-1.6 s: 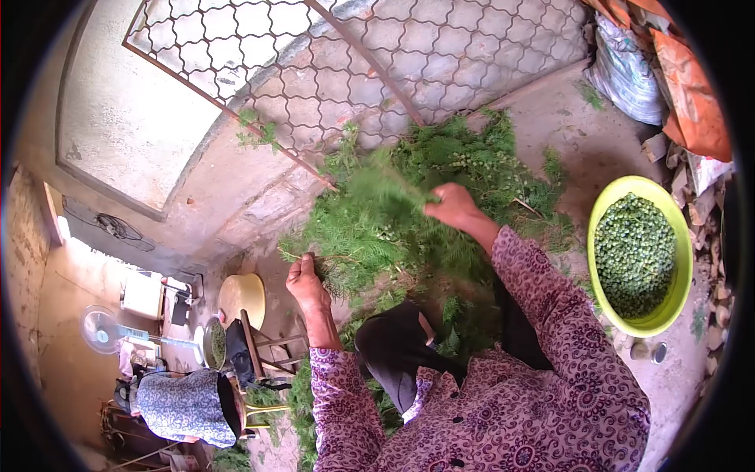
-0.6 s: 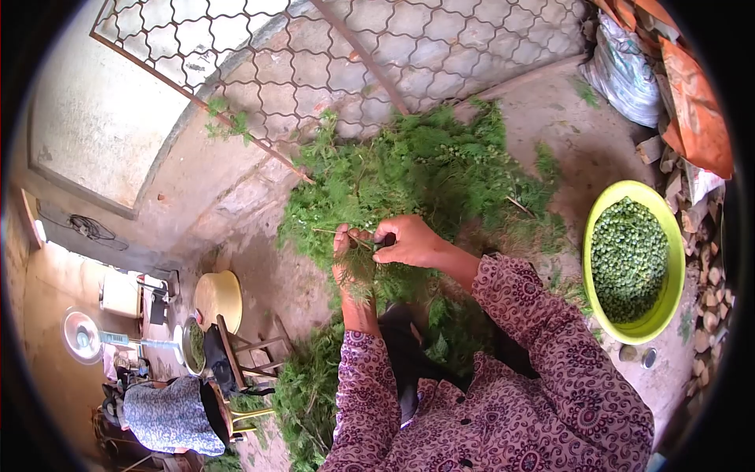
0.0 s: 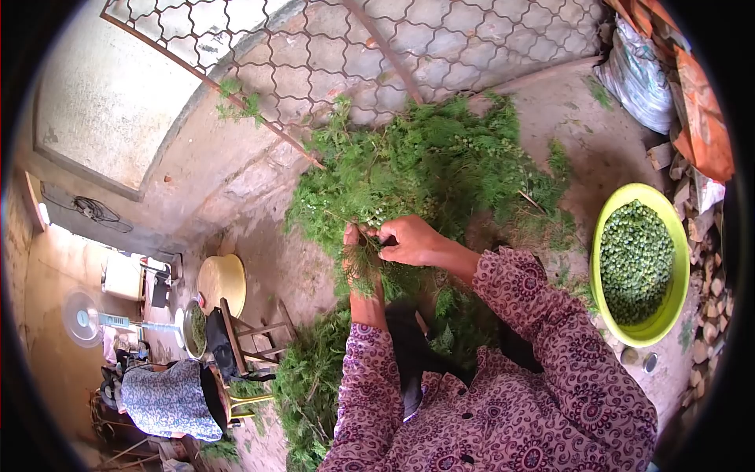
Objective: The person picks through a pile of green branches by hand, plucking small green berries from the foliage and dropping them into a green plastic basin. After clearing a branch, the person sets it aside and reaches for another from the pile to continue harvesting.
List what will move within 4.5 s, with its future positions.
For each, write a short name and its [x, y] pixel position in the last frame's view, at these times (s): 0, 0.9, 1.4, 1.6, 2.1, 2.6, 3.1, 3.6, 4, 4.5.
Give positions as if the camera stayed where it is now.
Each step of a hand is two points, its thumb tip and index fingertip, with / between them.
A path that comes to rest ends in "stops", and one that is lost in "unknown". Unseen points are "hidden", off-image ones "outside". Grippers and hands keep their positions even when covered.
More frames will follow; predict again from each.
green cypress sprig: [375, 262] [368, 277] [378, 273] [371, 279] [286, 284] hidden hidden hidden hidden hidden
left hand: [352, 228]/[356, 221] [330, 238]/[333, 236] [353, 231]/[362, 233] [340, 235]/[348, 235] [293, 294]/[296, 292] [309, 421]/[305, 425] [295, 365]/[282, 366] [372, 243]/[366, 233] [360, 241]/[357, 231] [357, 242]/[356, 234]
right hand: [384, 253]/[387, 243] [389, 203]/[387, 216] [398, 192]/[397, 204] [408, 185]/[406, 197] [444, 170]/[444, 181] [565, 197]/[562, 199] [639, 257]/[654, 247] [524, 245]/[529, 234] [441, 222]/[447, 212] [440, 216]/[446, 211]

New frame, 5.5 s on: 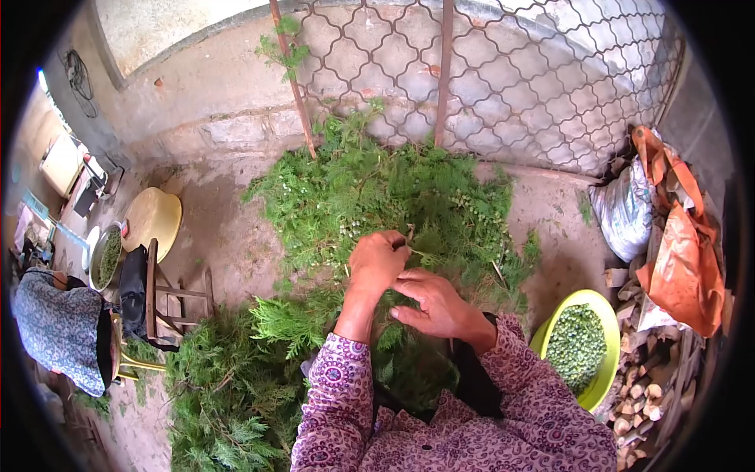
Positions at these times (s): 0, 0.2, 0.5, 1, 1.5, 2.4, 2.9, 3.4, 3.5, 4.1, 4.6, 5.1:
green cypress branch: [324, 309] [411, 224] [438, 204] [453, 218] [449, 213] [446, 220] [446, 231] [443, 236] [441, 236] [413, 229] [442, 273] [436, 274]
left hand: [408, 250]/[401, 240] [389, 223]/[389, 221] [400, 208]/[403, 207] [429, 226]/[431, 223] [418, 217]/[420, 214] [404, 213]/[408, 213] [405, 217]/[407, 216] [406, 220]/[408, 219] [405, 220]/[407, 219] [396, 218]/[397, 209] [460, 250]/[448, 222] [448, 240]/[444, 225]
right hand: [397, 313]/[392, 286] [414, 316]/[405, 293] [454, 256]/[448, 247] [445, 249]/[451, 241] [434, 243]/[440, 236] [425, 246]/[426, 247] [427, 248]/[427, 253] [430, 251]/[449, 260] [431, 253]/[446, 261] [489, 207]/[452, 209] [497, 203]/[440, 210] [470, 213]/[425, 226]

